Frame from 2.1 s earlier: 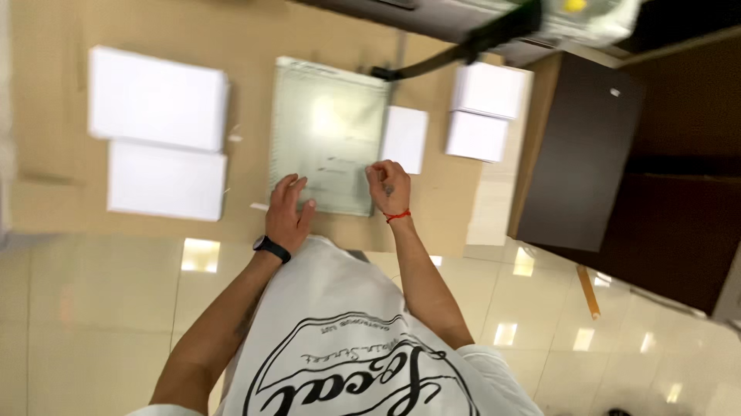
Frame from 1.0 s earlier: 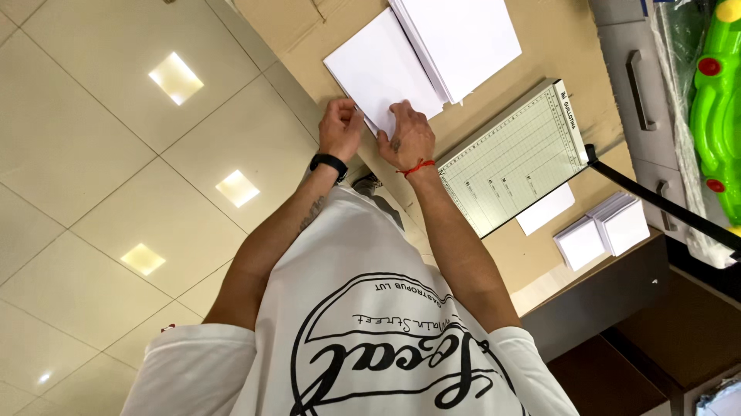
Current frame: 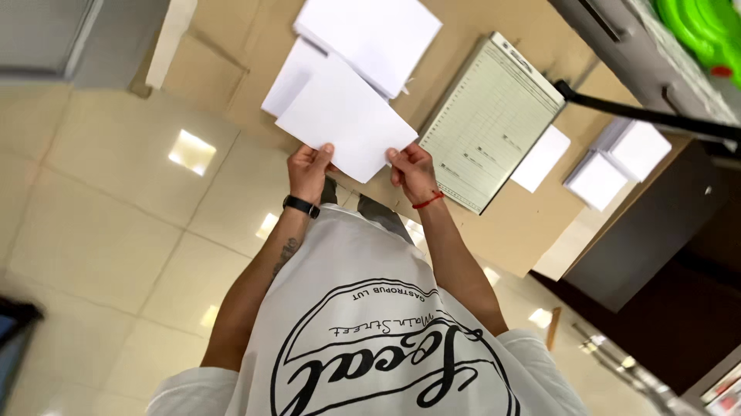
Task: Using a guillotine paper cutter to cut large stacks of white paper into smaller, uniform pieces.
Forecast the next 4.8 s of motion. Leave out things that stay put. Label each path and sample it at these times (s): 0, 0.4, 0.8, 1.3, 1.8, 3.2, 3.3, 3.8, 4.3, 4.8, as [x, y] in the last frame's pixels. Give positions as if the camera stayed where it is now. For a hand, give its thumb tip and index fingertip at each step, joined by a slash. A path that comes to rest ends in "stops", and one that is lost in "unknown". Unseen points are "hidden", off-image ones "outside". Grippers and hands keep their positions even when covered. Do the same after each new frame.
thin bunch of white paper sheets: [345, 119] [462, 146] [487, 153] [474, 152] [479, 157] [545, 143] [547, 143] [544, 144] [551, 148] [545, 150]
left hand: [328, 143]/[329, 142] [424, 125]/[430, 109] [456, 129]/[470, 129] [446, 111]/[441, 119] [448, 113]/[441, 121] [512, 146]/[534, 125] [514, 145]/[535, 125] [516, 143]/[535, 124] [518, 150]/[540, 131] [514, 150]/[533, 129]
right hand: [388, 147]/[389, 143] [494, 176]/[500, 169] [498, 179]/[503, 171] [501, 172]/[501, 174] [510, 182]/[509, 182] [516, 170]/[514, 184] [516, 170]/[514, 186] [510, 170]/[510, 185] [495, 192]/[490, 193] [696, 175]/[720, 169]

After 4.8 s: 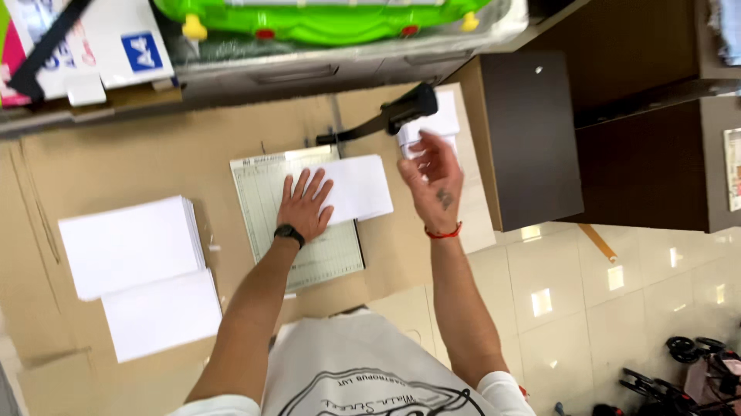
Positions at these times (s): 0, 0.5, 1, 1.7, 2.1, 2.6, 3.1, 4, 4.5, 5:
black guillotine blade arm: [388, 118] [369, 179] [354, 220] [310, 181] stops
thin bunch of white paper sheets: [348, 190] [346, 191] [348, 189] [346, 191] [339, 190] [368, 185] stops
left hand: [334, 206]/[333, 180] [333, 208]/[333, 183] [337, 208]/[335, 181] [337, 206]/[335, 178] [336, 208]/[336, 179] [338, 209]/[331, 178] [329, 228]/[324, 194] [201, 348]/[172, 341] [187, 354]/[154, 346] [186, 350]/[152, 342]
right hand: [400, 158]/[417, 135] [381, 203]/[411, 211] [365, 305]/[374, 310] [368, 205]/[374, 157] [345, 208]/[350, 201] [385, 199]/[387, 199] [357, 251]/[359, 250] [210, 331]/[188, 315] [196, 336]/[179, 319] [202, 335]/[180, 313]

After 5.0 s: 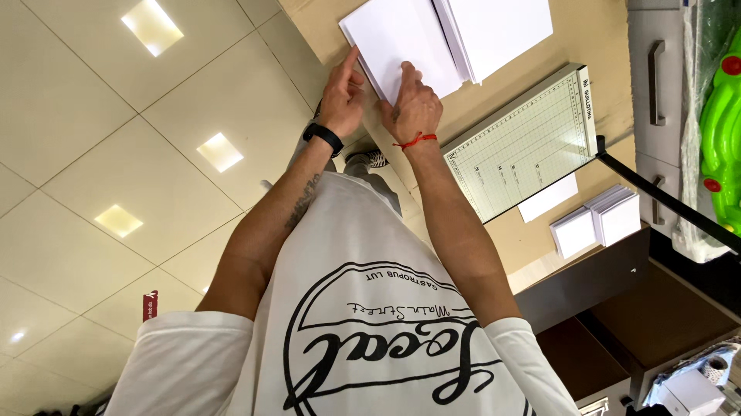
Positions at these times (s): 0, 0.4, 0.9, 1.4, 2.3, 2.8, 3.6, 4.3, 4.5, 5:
thin bunch of white paper sheets: [402, 49] [404, 48] [406, 46] [405, 43] [408, 52] [406, 92] [521, 170] [542, 188] [548, 188] [544, 180]
left hand: [356, 91]/[355, 48] [355, 86]/[357, 53] [345, 59]/[336, 10] [337, 51]/[347, 12] [376, 10]/outside [375, 58]/[372, 51] [516, 140]/[524, 143] [528, 155]/[564, 141] [531, 170]/[551, 161] [530, 170]/[548, 154]
right hand: [380, 102]/[402, 69] [396, 103]/[405, 70] [393, 84]/[406, 65] [386, 72]/[408, 60] [372, 96]/[403, 75] [429, 128]/[460, 113] [512, 198]/[520, 194] [530, 221]/[527, 219] [539, 223]/[532, 221] [534, 213]/[528, 212]

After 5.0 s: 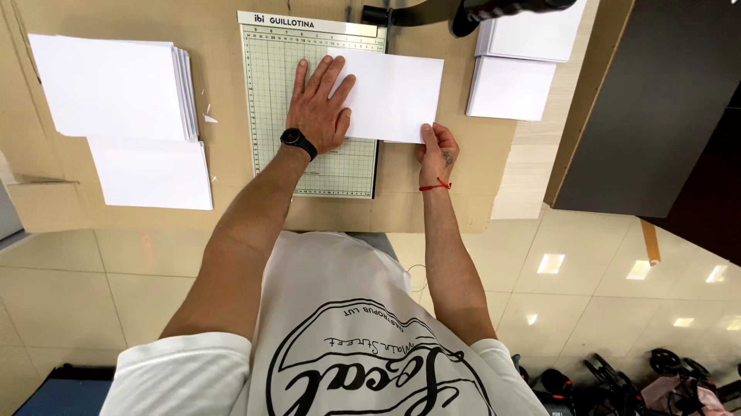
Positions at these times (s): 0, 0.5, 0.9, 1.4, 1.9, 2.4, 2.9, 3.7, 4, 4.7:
black guillotine blade arm: [463, 12] [463, 12] [463, 12] [463, 12] [463, 12] [443, 8] [389, 150] [381, 145] [408, 113] [422, 6]
thin bunch of white paper sheets: [382, 96] [383, 95] [383, 95] [383, 95] [383, 94] [389, 98] [387, 94] [384, 88] [373, 91] [370, 85]
left hand: [350, 110]/[354, 76] [352, 110]/[353, 75] [355, 111]/[355, 75] [356, 112]/[355, 76] [361, 113]/[364, 77] [370, 113]/[377, 73] [368, 123]/[374, 84] [366, 119]/[373, 77] stops
right hand: [427, 122]/[426, 126] [425, 122]/[424, 126] [426, 121]/[426, 122] [427, 122]/[427, 123] [423, 140]/[417, 152] outside [370, 242]/[382, 265] [353, 259]/[363, 275] [369, 229]/[403, 218] [376, 113]/[375, 117]

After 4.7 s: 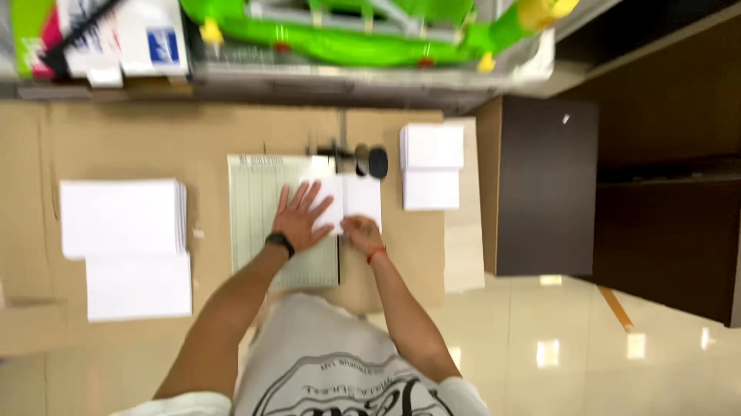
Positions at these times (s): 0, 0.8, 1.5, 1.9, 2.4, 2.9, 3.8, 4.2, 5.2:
thin bunch of white paper sheets: [333, 205] [365, 205] stops
left hand: [333, 229]/[336, 199] [341, 276]/[338, 248] [194, 334]/[189, 322] [130, 333]/[99, 324] [128, 323]/[102, 308] [127, 316]/[123, 305] [133, 314]/[135, 308] [127, 321]/[121, 309] [130, 310]/[144, 309]
right hand: [341, 225]/[341, 228] [363, 252]/[365, 250] [180, 321]/[181, 306] [182, 316]/[170, 292] [177, 319]/[172, 291] [161, 326]/[166, 290] [117, 318]/[158, 292] [129, 308]/[160, 287] [169, 323]/[157, 288]

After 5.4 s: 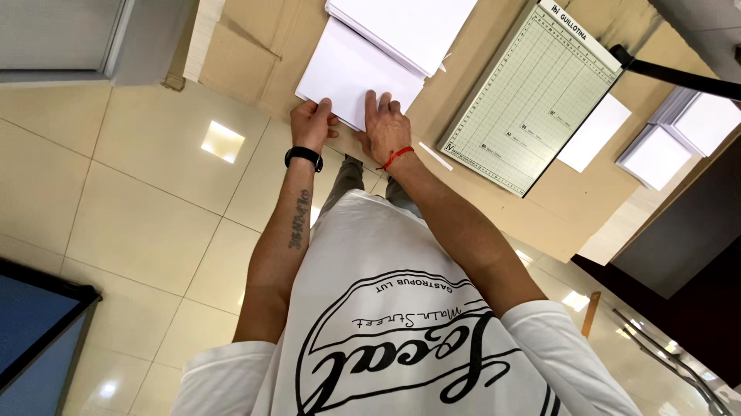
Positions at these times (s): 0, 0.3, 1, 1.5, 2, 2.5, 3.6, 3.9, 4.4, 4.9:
thin bunch of white paper sheets: [359, 77] [358, 76] [347, 81] [423, 120] [559, 152] [591, 141] [616, 123] [599, 115] [607, 111] [603, 109]
left hand: [326, 101]/[333, 108] [323, 98]/[323, 116] [324, 89]/[310, 83] [392, 119]/[390, 106] [501, 123]/[524, 126] [552, 118]/[559, 119] [574, 159]/[610, 147] [566, 109]/[585, 80] [575, 112]/[588, 82] [576, 115]/[588, 82]
right hand: [359, 138]/[372, 93] [360, 137]/[372, 93] [363, 130]/[379, 98] [455, 156]/[463, 134] [579, 172]/[589, 166] [602, 162]/[607, 156] [582, 144]/[582, 166] [572, 133]/[566, 146] [576, 134]/[568, 151] [578, 134]/[569, 153]

